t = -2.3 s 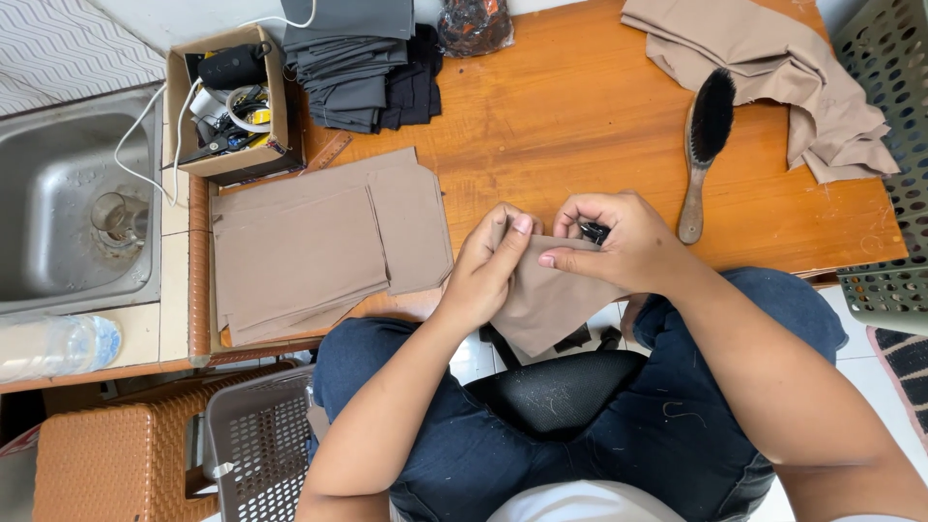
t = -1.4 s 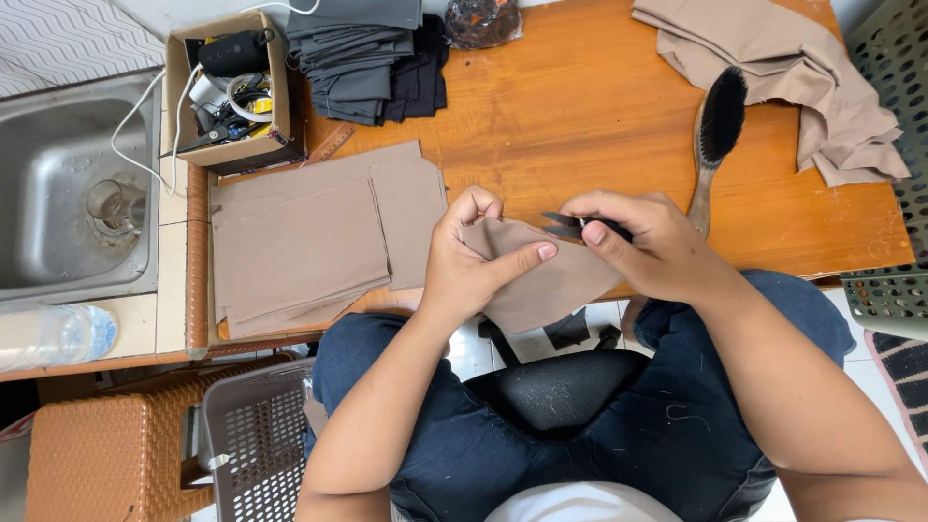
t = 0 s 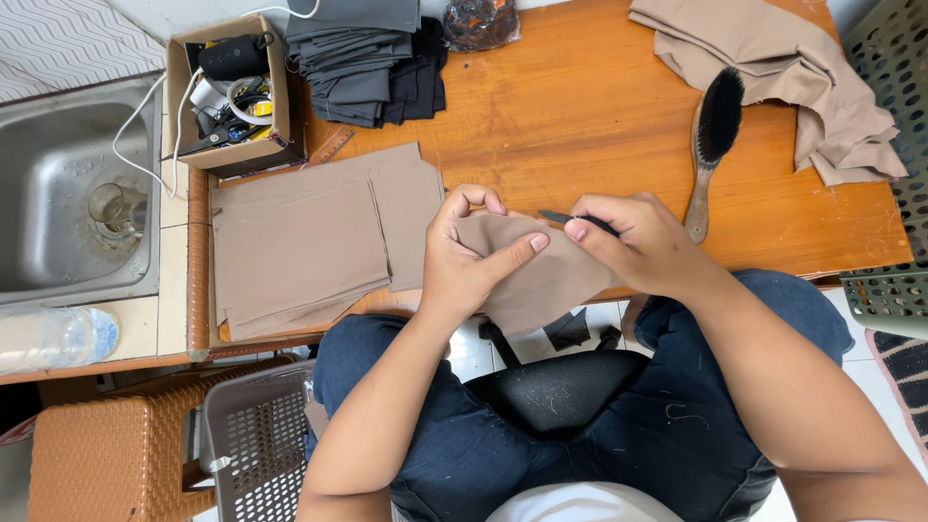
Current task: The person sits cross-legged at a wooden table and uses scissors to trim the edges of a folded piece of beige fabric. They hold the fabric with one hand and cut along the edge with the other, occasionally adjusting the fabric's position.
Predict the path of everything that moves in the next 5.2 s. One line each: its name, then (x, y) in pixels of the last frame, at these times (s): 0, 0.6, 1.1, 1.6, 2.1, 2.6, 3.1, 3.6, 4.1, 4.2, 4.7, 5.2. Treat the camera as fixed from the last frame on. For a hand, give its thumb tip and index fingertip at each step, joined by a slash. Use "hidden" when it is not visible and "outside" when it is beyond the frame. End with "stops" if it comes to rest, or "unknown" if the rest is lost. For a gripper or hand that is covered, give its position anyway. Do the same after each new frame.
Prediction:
black thread snips: (583, 223) (571, 231) stops
left hand: (539, 241)/(494, 218) (536, 238)/(500, 218) (537, 239)/(504, 217) (542, 240)/(508, 215) (549, 244)/(518, 217) (548, 242)/(517, 217) (553, 248)/(524, 221) (551, 246)/(522, 219) (560, 252)/(530, 219) stops
right hand: (571, 221)/(578, 244) (564, 236)/(571, 253) (566, 235)/(573, 254) (567, 234)/(563, 253) (564, 237)/(558, 258) (562, 233)/(556, 255) (561, 234)/(558, 257) (566, 231)/(566, 260) (563, 234)/(561, 259) stops

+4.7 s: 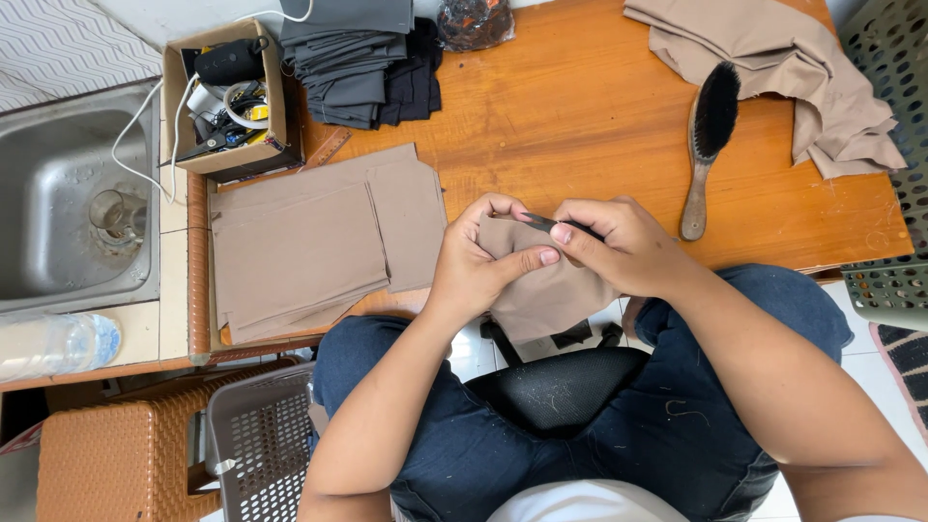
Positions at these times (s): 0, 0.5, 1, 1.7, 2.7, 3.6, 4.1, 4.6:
black thread snips: (564, 225) (558, 228) (557, 226) (580, 226) (548, 217) (543, 219) (543, 221) (558, 233)
left hand: (557, 254)/(526, 217) (552, 251)/(521, 216) (552, 250)/(522, 216) (559, 256)/(528, 212) (527, 219)/(530, 221) (542, 228)/(542, 231) stops
right hand: (560, 227)/(556, 253) (560, 234)/(550, 255) (559, 228)/(557, 254) (541, 245)/(550, 240) (559, 209)/(570, 245) (557, 206)/(577, 252) (561, 211)/(559, 250) (565, 210)/(549, 245)

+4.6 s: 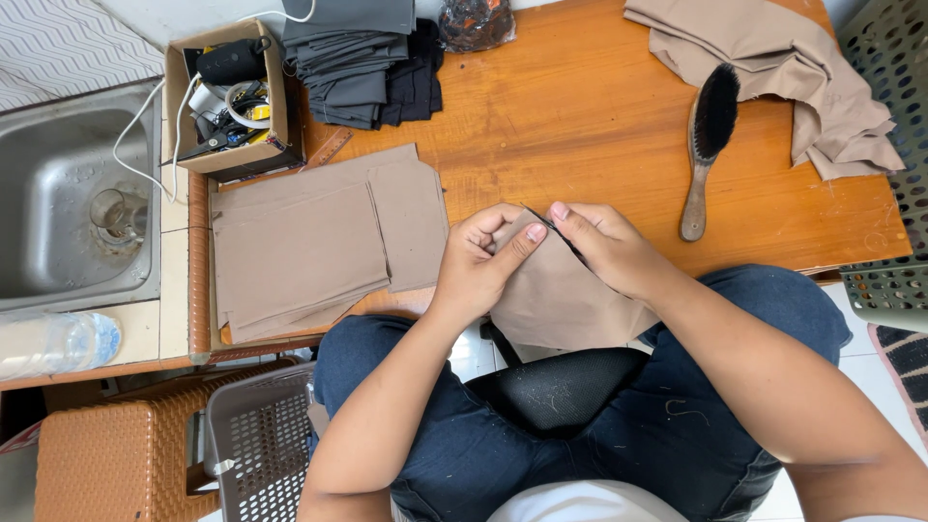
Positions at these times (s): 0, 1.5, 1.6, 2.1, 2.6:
beige fabric piece: (560, 290) (559, 290) (558, 290) (502, 254) (531, 263)
black thread snips: (558, 232) (553, 229) (558, 227) (607, 197) (615, 196)
left hand: (543, 228)/(543, 232) (540, 227)/(538, 236) (540, 223)/(538, 233) (414, 171)/(405, 172) (483, 214)/(487, 223)
right hand: (565, 209)/(550, 244) (557, 202)/(543, 243) (556, 193)/(540, 240) (566, 253)/(595, 221) (573, 247)/(609, 218)

